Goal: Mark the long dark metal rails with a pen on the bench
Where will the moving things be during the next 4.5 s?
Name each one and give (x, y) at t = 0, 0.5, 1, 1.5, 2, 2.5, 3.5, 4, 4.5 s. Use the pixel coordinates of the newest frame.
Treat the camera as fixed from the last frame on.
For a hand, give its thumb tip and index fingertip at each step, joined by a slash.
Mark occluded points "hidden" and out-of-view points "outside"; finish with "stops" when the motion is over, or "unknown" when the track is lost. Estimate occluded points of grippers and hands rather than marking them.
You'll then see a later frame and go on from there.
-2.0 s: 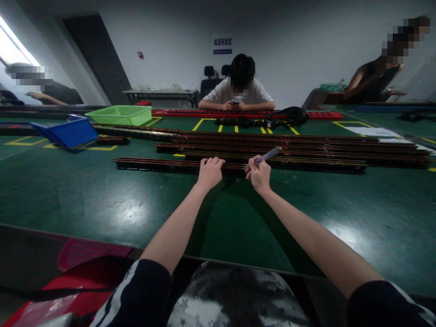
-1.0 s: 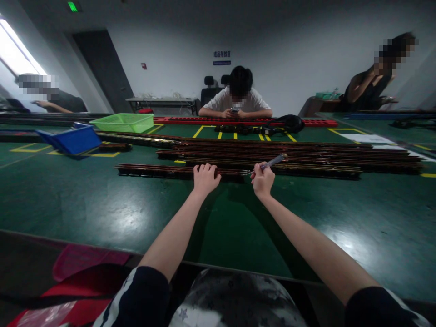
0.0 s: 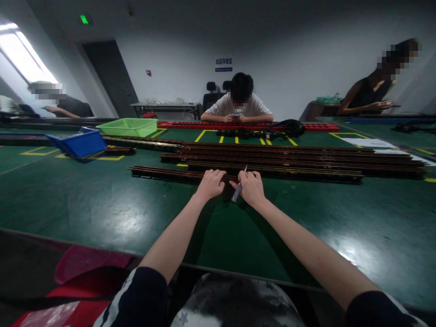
bundle of long dark metal rails: (194, 176) (198, 176) (212, 178) (212, 178) (214, 178) (224, 178) (236, 179) (251, 180) (263, 182)
right hand: (231, 180)/(238, 180) (236, 184)/(237, 179) (248, 183)/(242, 179) (236, 181)/(238, 178) (242, 183)/(239, 178) (239, 184)/(239, 179) (237, 182)/(239, 178) (242, 183)/(241, 178) (246, 182)/(242, 178)

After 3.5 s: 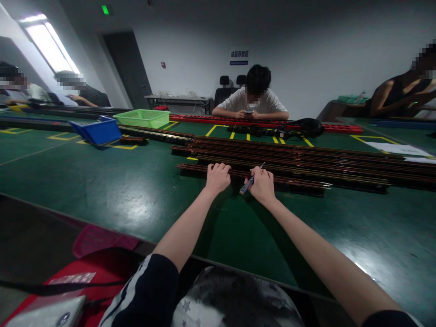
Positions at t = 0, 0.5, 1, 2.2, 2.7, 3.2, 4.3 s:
purple-grey marking pen: (251, 181) (253, 181) (253, 182) (251, 182) (252, 181) hidden (250, 165)
bundle of long dark metal rails: (247, 177) (262, 179) (275, 182) (285, 184) (291, 185) stops
left hand: (226, 173)/(231, 169) (226, 173)/(230, 169) (227, 173)/(231, 169) (226, 173)/(230, 169) (222, 168)/(228, 167) (224, 165)/(222, 177) (223, 166)/(223, 177)
right hand: (248, 179)/(250, 176) (252, 181)/(252, 176) (257, 181)/(253, 176) (249, 180)/(251, 176) (255, 182)/(251, 176) unknown

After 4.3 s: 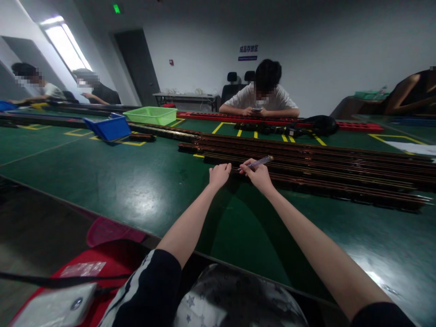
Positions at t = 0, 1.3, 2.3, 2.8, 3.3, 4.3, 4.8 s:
purple-grey marking pen: (258, 163) (260, 162) (262, 160) (264, 159) (267, 158) (271, 158) (270, 158)
left hand: (229, 163)/(229, 175) (229, 164)/(230, 175) (231, 163)/(230, 175) (226, 164)/(229, 174) (227, 163)/(228, 175) (232, 164)/(233, 167) (240, 176)/(242, 168)
right hand: (239, 165)/(242, 169) (242, 163)/(244, 168) (244, 162)/(246, 167) (246, 161)/(248, 166) (250, 160)/(251, 166) (254, 158)/(255, 167) (255, 159)/(255, 167)

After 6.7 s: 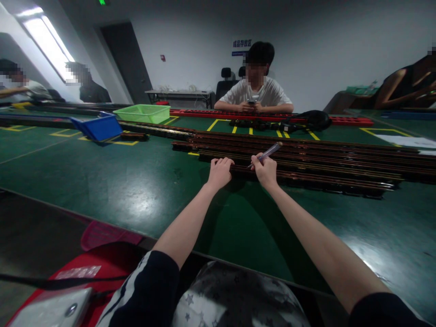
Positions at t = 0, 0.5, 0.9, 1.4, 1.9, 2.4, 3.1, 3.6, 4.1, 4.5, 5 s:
bundle of long dark metal rails: (284, 178) (284, 178) (283, 178) (283, 179) (283, 179) (281, 178) (277, 177) (272, 176) stops
left hand: (226, 172)/(234, 166) (226, 171)/(234, 166) (227, 169)/(235, 165) (239, 173)/(238, 167) (237, 172)/(238, 167) (235, 172)/(238, 166) (231, 172)/(238, 166) (227, 172)/(236, 166) (226, 170)/(236, 166) (230, 170)/(236, 165) (238, 173)/(239, 165)

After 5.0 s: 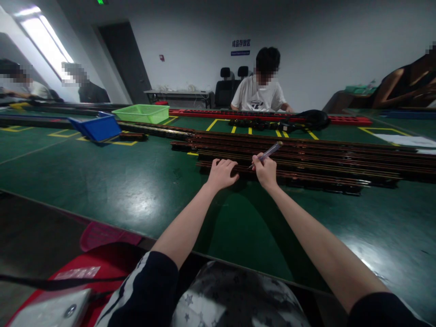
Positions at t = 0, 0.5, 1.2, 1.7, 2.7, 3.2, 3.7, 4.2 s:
bundle of long dark metal rails: (270, 176) (270, 177) (270, 177) (270, 176) (262, 175) (259, 175) stops
left hand: (237, 173)/(238, 165) (239, 173)/(237, 166) (238, 172)/(236, 166) (237, 172)/(237, 166) (229, 172)/(236, 166) stops

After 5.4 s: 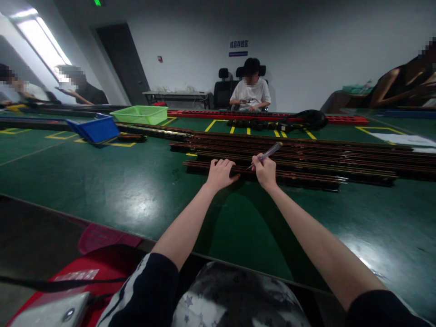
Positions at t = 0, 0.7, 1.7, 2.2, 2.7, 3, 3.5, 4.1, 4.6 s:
bundle of long dark metal rails: (255, 174) (256, 175) (252, 174) (248, 173) (244, 172) stops
left hand: (238, 174)/(235, 166) (238, 172)/(234, 167) (234, 172)/(235, 165) (230, 172)/(236, 165) (226, 173)/(236, 166) (225, 173)/(235, 165) (224, 171)/(235, 166) (234, 173)/(236, 165) (235, 173)/(236, 165)

